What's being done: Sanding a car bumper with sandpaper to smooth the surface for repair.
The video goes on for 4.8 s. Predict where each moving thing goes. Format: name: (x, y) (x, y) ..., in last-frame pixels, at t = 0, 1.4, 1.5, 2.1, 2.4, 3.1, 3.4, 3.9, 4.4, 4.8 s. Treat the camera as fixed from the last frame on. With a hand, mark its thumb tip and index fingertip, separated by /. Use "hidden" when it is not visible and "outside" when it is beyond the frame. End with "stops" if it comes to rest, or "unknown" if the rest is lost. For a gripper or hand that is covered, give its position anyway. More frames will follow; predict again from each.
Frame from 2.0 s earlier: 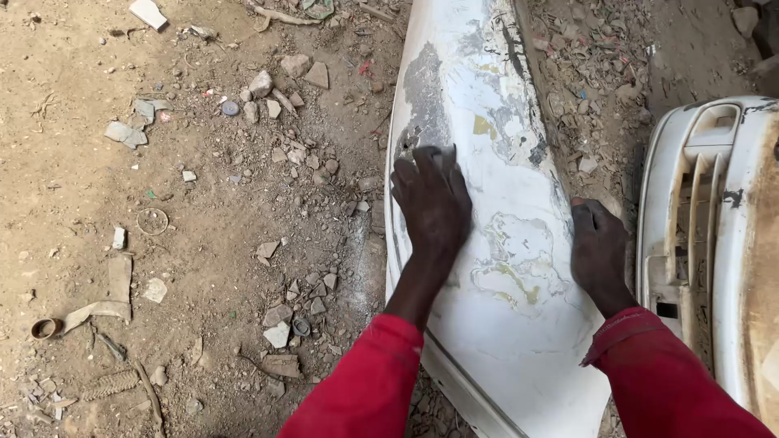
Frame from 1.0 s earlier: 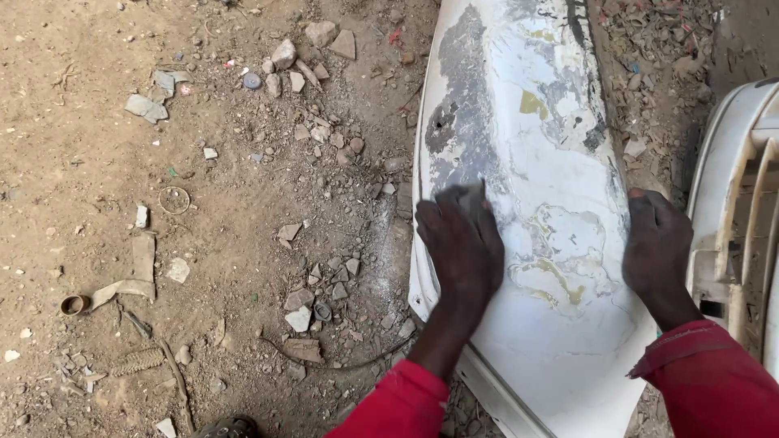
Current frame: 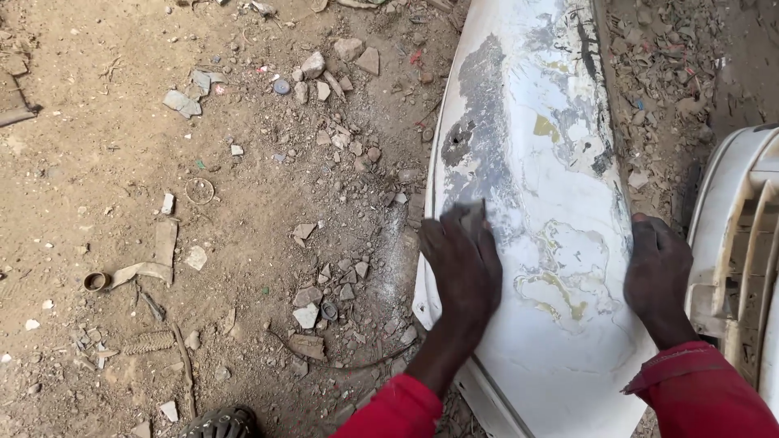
folded gray sandpaper: (471, 218) (450, 273) (456, 275) (460, 277) (439, 187) (439, 167) (448, 254) (444, 212) (441, 151) (461, 200)
left hand: (481, 224)/(464, 209) (463, 278)/(444, 268) (469, 280)/(450, 268) (471, 283)/(452, 269) (448, 189)/(430, 181) (448, 169)/(430, 163) (460, 259)/(444, 246) (454, 215)/(439, 209) (451, 154)/(432, 145) (470, 204)/(455, 194)
right hand: (645, 222)/(628, 230) (644, 218)/(634, 244) (645, 219)/(643, 252) (646, 221)/(647, 251) (645, 222)/(630, 228) (646, 220)/(641, 251) (644, 219)/(635, 245) (647, 220)/(641, 251) (646, 218)/(635, 244) (646, 219)/(644, 251)

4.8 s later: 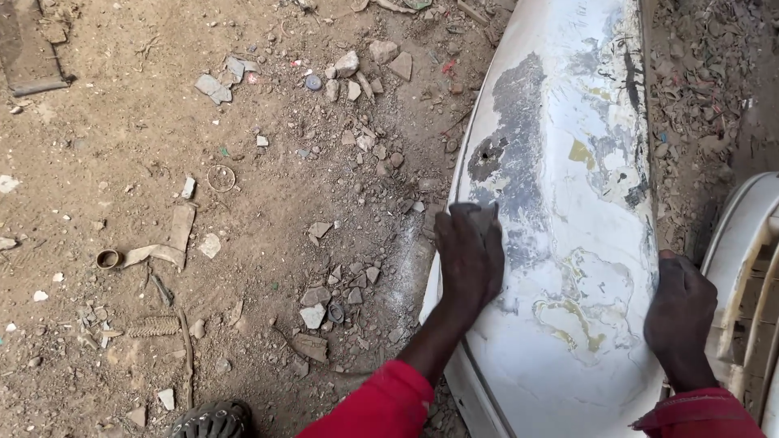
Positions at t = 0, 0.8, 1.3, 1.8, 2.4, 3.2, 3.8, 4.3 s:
folded gray sandpaper: (483, 219) (501, 147) (503, 241) (510, 285) (526, 229) (558, 349) (581, 318) (540, 185)
left hand: (492, 224)/(477, 211) (508, 153)/(489, 140) (510, 246)/(500, 234) (521, 297)/(505, 275) (536, 239)/(519, 221) (572, 362)/(560, 351) (592, 336)/(579, 308) (550, 193)/(531, 173)
right hand: (671, 256)/(666, 289) (669, 253)/(667, 287) (669, 254)/(667, 286) (668, 258)/(648, 266) (667, 252)/(646, 253) (663, 254)/(642, 258) (674, 255)/(653, 271) (672, 255)/(651, 255)

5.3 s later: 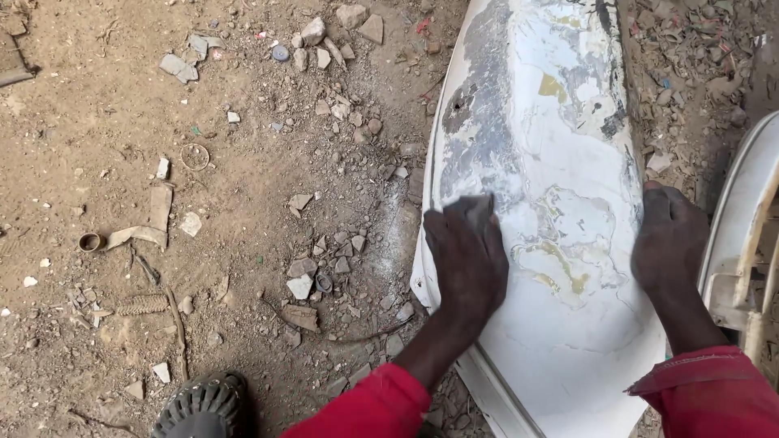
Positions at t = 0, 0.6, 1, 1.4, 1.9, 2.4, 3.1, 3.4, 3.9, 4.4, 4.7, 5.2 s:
folded gray sandpaper: (480, 212) (462, 155) (465, 176) (466, 212) (465, 177) (463, 177) (471, 144) (478, 233) (481, 207) (462, 157) (465, 207) (452, 228)
left hand: (488, 218)/(477, 203) (472, 160)/(451, 147) (474, 181)/(455, 167) (476, 214)/(460, 205) (481, 191)/(457, 163) (477, 181)/(454, 165) (480, 149)/(459, 134) (492, 241)/(468, 226) (489, 203)/(480, 203) (472, 164)/(453, 148) (475, 213)/(459, 202) (462, 233)/(443, 218)

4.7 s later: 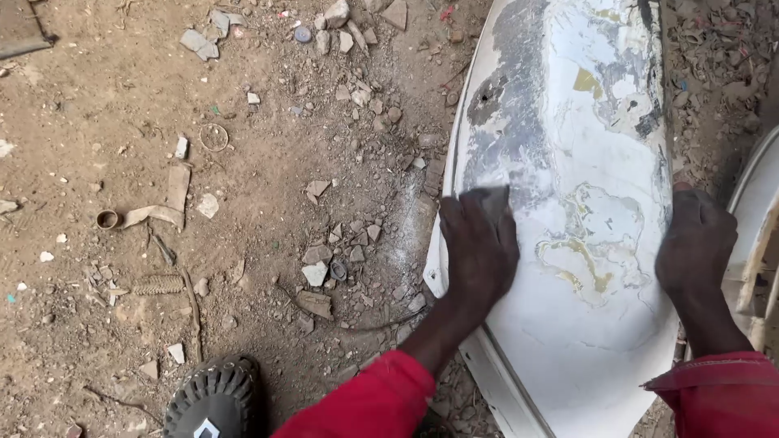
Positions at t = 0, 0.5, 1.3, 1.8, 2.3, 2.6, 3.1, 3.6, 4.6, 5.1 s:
folded gray sandpaper: (494, 203) (478, 224) (454, 156) (459, 146) (457, 157) (489, 259) (488, 241) (500, 179) (511, 120) (538, 173)
left hand: (504, 209)/(488, 198) (489, 230)/(469, 214) (463, 158)/(442, 153) (466, 150)/(447, 137) (467, 159)/(449, 154) (502, 268)/(480, 251) (501, 249)/(481, 231) (511, 182)/(492, 171) (521, 124)/(500, 107) (545, 180)/(534, 166)
right hand: (687, 187)/(688, 227) (683, 188)/(677, 223) (682, 189)/(680, 229) (683, 188)/(681, 226) (681, 188)/(680, 226) (680, 188)/(676, 226) (683, 188)/(686, 227) (686, 185)/(680, 223) (677, 189)/(665, 219) (679, 189)/(677, 226)

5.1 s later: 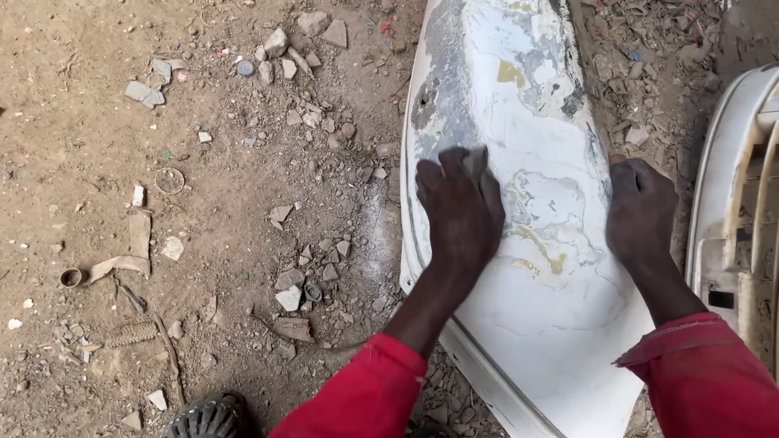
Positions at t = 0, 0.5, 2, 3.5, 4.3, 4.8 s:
folded gray sandpaper: (475, 164) (493, 229) (467, 72) (505, 197) (500, 133) (509, 193)
left hand: (483, 170)/(470, 157) (507, 240)/(493, 214) (475, 75)/(452, 58) (519, 208)/(503, 189) (509, 137)/(501, 132) (522, 207)/(508, 192)
right hand: (619, 159)/(624, 196) (620, 166)/(605, 184) (623, 164)/(607, 172) (626, 164)/(609, 181) (624, 166)/(605, 172) (624, 163)/(611, 189)

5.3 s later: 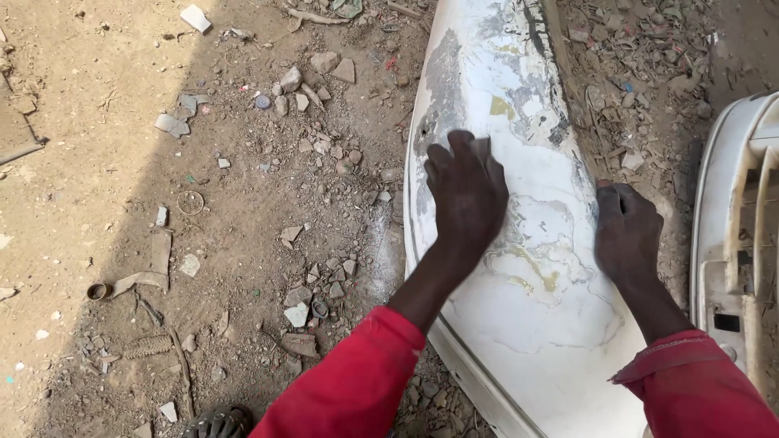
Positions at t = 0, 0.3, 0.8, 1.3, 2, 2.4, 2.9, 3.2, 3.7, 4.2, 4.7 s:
folded gray sandpaper: (480, 153) (486, 168) (498, 215) (463, 131) (466, 137) (494, 110) (498, 237) (468, 104) (484, 217) (445, 217) (419, 155)
left hand: (489, 162)/(470, 143) (495, 173)/(488, 166) (509, 226)/(496, 210) (474, 133)/(454, 122) (474, 142)/(457, 126) (504, 116)/(486, 103) (513, 253)/(495, 228) (478, 109)/(455, 91) (494, 227)/(475, 206) (456, 220)/(438, 205) (427, 157)/(409, 148)

